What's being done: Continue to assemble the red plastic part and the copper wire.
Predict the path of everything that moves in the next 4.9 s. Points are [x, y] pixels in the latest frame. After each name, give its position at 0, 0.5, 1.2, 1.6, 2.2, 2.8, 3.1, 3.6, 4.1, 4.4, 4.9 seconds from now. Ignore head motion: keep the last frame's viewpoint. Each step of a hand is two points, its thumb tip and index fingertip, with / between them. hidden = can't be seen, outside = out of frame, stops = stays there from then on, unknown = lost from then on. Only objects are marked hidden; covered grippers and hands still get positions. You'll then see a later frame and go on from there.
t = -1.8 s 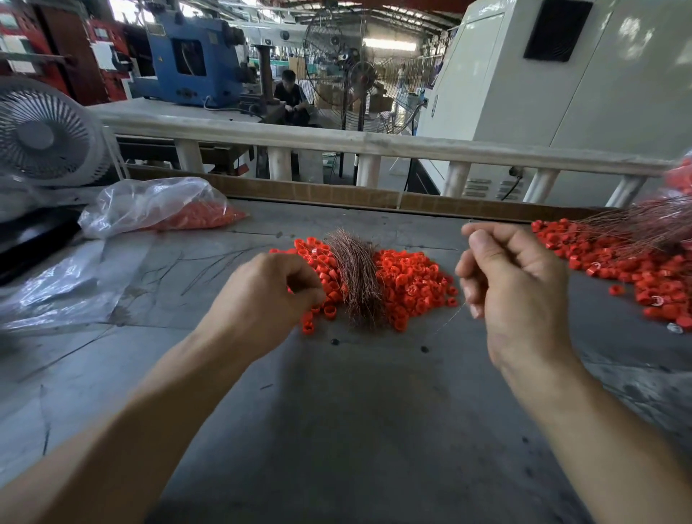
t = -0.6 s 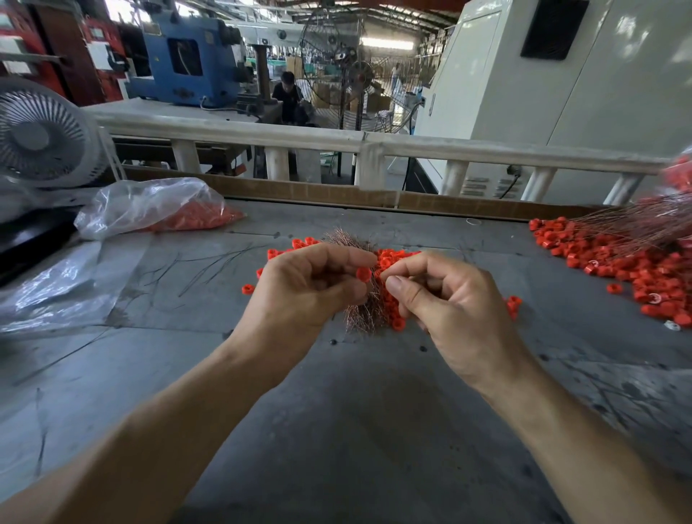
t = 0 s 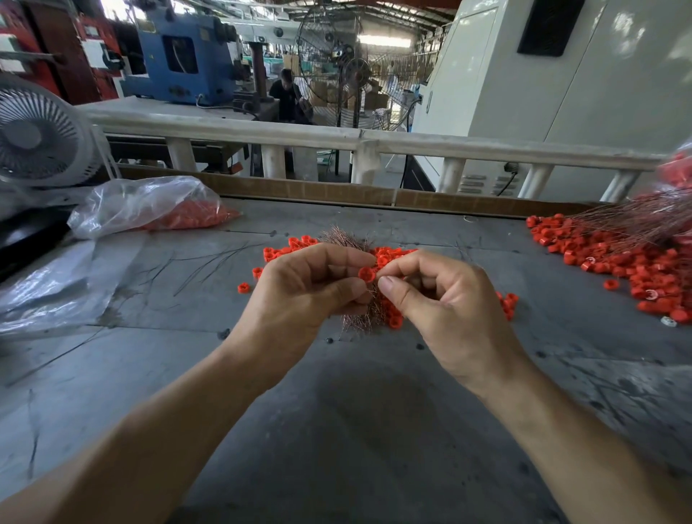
red plastic cap: [367, 274] [369, 275] [362, 267] [357, 269] [368, 285] [371, 279] [371, 280] [371, 282] [374, 282] [385, 278] [376, 272]
red plastic insert: hidden hidden hidden hidden [395, 283] [378, 277] [374, 280] [374, 282] [377, 282] [387, 278] [379, 272]
left hand: [360, 288]/[370, 266] [361, 284]/[375, 261] [355, 274]/[363, 265] [352, 277]/[356, 266] [367, 289]/[371, 281] [370, 291]/[374, 279] [372, 291]/[374, 278] [371, 292]/[376, 281] [367, 287]/[377, 289] [366, 276]/[380, 293] [363, 278]/[376, 291]
right hand: [382, 283]/[378, 287] [380, 281]/[379, 287] [389, 284]/[378, 282] [389, 325]/[395, 316] [397, 276]/[396, 276] [379, 285]/[379, 278] [381, 286]/[377, 280] [381, 290]/[375, 282] [378, 290]/[373, 284] [387, 276]/[390, 280] [376, 281]/[376, 271]

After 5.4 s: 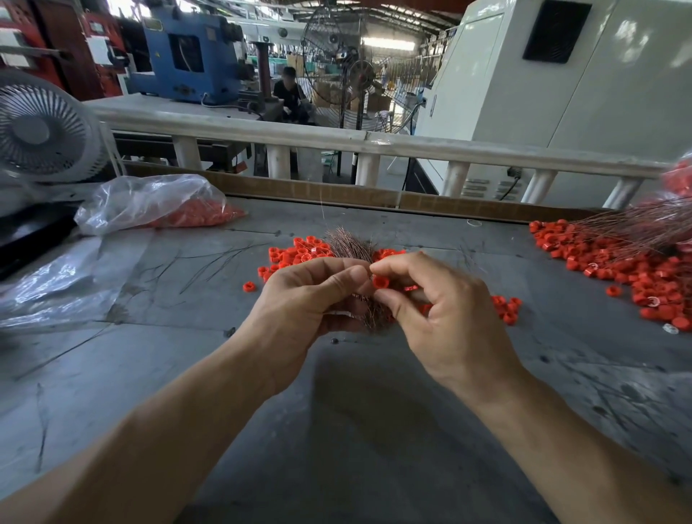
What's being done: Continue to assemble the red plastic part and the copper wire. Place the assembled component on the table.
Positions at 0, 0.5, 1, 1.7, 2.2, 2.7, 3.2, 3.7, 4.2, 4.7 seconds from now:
thin copper wire: [362, 267] [357, 277] [337, 274] [488, 272] hidden hidden hidden hidden hidden hidden
red plastic cap: [379, 281] [375, 292] [372, 305] [508, 301] hidden hidden hidden hidden hidden hidden
red plastic insert: [381, 281] [376, 292] [374, 305] hidden hidden hidden hidden hidden hidden hidden
thin copper wire: hidden hidden hidden hidden hidden [368, 283] [371, 267] [440, 228] [431, 330] [402, 261]
left hand: [364, 275]/[370, 275] [343, 264]/[343, 264] [307, 252]/[305, 255] [299, 266]/[308, 272] [337, 292]/[338, 294] [369, 293]/[372, 287] [367, 268]/[364, 270] [308, 274]/[307, 281] [325, 301]/[331, 286] [355, 273]/[353, 257]
right hand: [374, 291]/[371, 271] [372, 298]/[371, 289] [372, 313]/[366, 302] [507, 301]/[507, 295] [394, 296]/[396, 286] [377, 283]/[380, 283] [372, 283]/[363, 275] [440, 247]/[428, 247] [419, 264]/[415, 265] [411, 261]/[405, 264]

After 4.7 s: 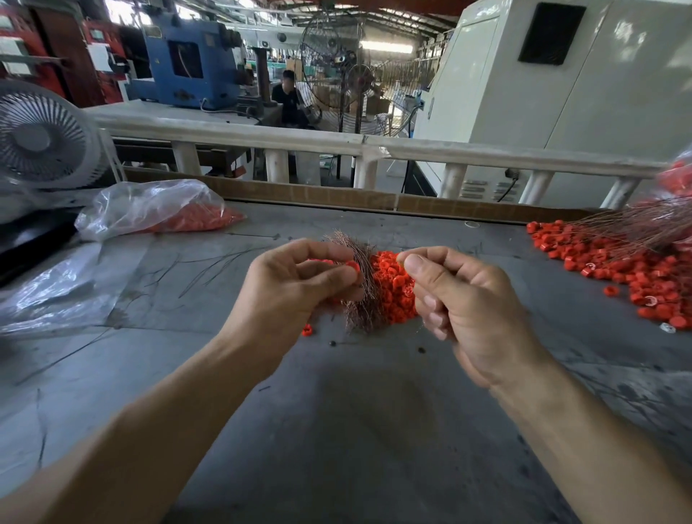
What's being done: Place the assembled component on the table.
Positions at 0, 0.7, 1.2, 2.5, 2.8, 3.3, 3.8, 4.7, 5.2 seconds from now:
thin copper wire: [398, 263] [381, 272] [384, 270] [380, 273] [380, 269] [382, 272] [384, 274] [379, 290] hidden
red plastic cap: [351, 267] [366, 271] [373, 271] [376, 279] [370, 267] [373, 271] [374, 276] [368, 273] [354, 267]
left hand: [352, 276]/[350, 260] [363, 283]/[370, 262] [368, 283]/[377, 259] [373, 290]/[377, 272] [368, 281]/[365, 261] [371, 284]/[376, 263] [361, 286]/[373, 264] [360, 280]/[368, 269] [349, 272]/[352, 262]
right hand: [407, 263]/[401, 266] [389, 274]/[386, 279] [393, 271]/[389, 278] [388, 275]/[383, 286] [387, 270]/[384, 282] [390, 272]/[384, 285] [389, 275]/[386, 287] [383, 292]/[366, 292] [435, 297]/[437, 300]

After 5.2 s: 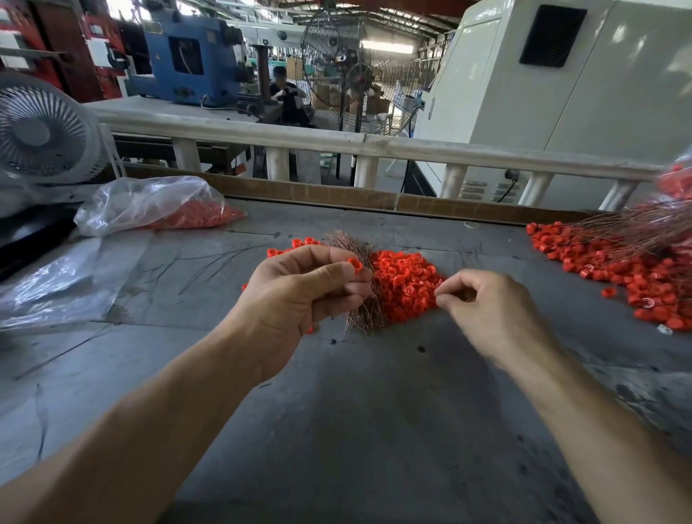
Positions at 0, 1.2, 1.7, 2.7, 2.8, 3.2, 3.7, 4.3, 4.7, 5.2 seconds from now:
red plastic cap: [355, 266] [371, 279] [374, 278] [374, 281] [373, 277] [379, 277] [380, 283] [377, 276] [378, 283] [373, 290]
red plastic insert: hidden [398, 265] [388, 275] [378, 282] [376, 277] [381, 277] [382, 283] [380, 276] [379, 283] [374, 290]
left hand: [350, 270]/[352, 261] [368, 284]/[370, 275] [372, 284]/[374, 274] [372, 286]/[374, 281] [369, 282]/[373, 281] [369, 276]/[381, 277] [372, 282]/[382, 291] [363, 272]/[383, 297] [358, 267]/[375, 270] [337, 262]/[344, 264]
right hand: [435, 297]/[436, 299] [409, 271]/[395, 264] [392, 276]/[392, 269] [379, 293]/[376, 279] [373, 298]/[373, 279] [378, 287]/[382, 277] [371, 292]/[380, 283] [373, 282]/[380, 276] [366, 290]/[376, 272] [369, 298]/[367, 285]

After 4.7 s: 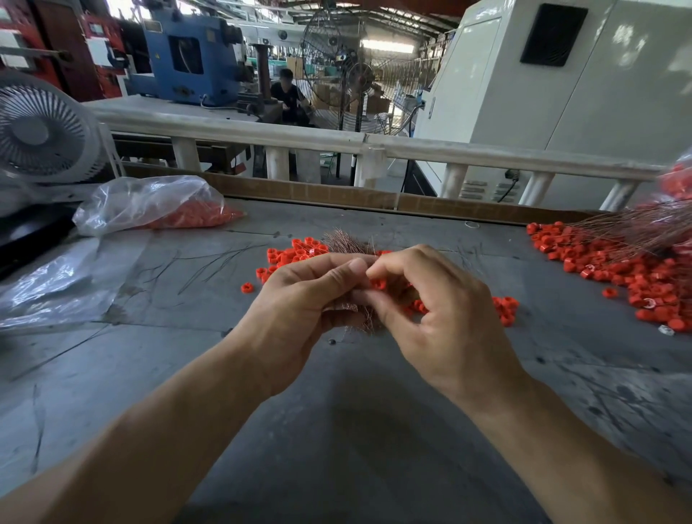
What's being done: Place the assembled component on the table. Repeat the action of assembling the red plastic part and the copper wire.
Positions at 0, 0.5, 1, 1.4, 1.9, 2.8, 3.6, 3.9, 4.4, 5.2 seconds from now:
thin copper wire: [368, 268] [356, 273] [340, 279] [392, 257] [488, 277] hidden hidden hidden hidden hidden
red plastic cap: [378, 284] [373, 291] [368, 309] [413, 274] [512, 303] hidden hidden hidden hidden hidden
red plastic insert: [379, 284] [374, 291] [369, 309] [414, 274] hidden hidden hidden hidden hidden hidden
thin copper wire: hidden hidden hidden hidden hidden hidden [369, 258] [439, 308] [428, 342] [376, 266]
left hand: [357, 268]/[375, 271] [336, 262]/[344, 265] [315, 254]/[317, 257] [311, 249]/[310, 245] [300, 279]/[303, 286] [326, 286]/[327, 288] [348, 257]/[350, 252] [297, 298]/[304, 299] [311, 315]/[313, 306] [349, 278]/[360, 258]
right hand: [366, 291]/[376, 273] [369, 299]/[366, 286] [363, 315]/[356, 304] [410, 282]/[408, 270] [510, 297]/[517, 308] [369, 296]/[371, 293] [387, 269]/[376, 267] [457, 231]/[437, 227] [417, 262]/[407, 259] [388, 273]/[379, 274]

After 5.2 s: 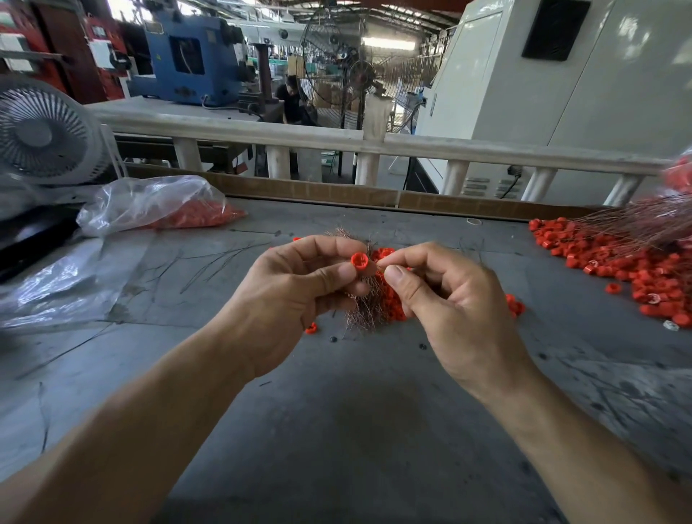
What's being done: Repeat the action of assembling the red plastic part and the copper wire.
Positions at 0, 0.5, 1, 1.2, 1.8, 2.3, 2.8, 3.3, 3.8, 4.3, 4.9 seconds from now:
thin copper wire: [377, 263] [375, 269] [379, 269] [383, 268] [380, 272] [377, 281] [345, 278] [346, 315] hidden hidden hidden
red plastic cap: [359, 260] [365, 262] [368, 264] [373, 263] [369, 267] [365, 260] [334, 236] [339, 249] [366, 271] [372, 271] [373, 276]
red plastic insert: hidden hidden hidden hidden [312, 327] [312, 327] [308, 328] [347, 303] [380, 263] [376, 270] [376, 277]
left hand: [350, 275]/[361, 255] [364, 280]/[364, 258] [366, 280]/[366, 260] [360, 271]/[369, 258] [355, 274]/[371, 258] [353, 263]/[366, 258] [321, 236]/[340, 237] [327, 247]/[340, 250] [358, 276]/[363, 272] [369, 282]/[369, 272] [363, 276]/[375, 277]
right hand: [389, 269]/[380, 271] [380, 276]/[371, 280] [384, 276]/[376, 278] [389, 272]/[382, 274] [388, 276]/[381, 279] [380, 286]/[365, 284] [309, 321]/[310, 300] [349, 312]/[353, 310] [381, 270]/[378, 265] [377, 279]/[372, 267] [372, 284]/[376, 276]

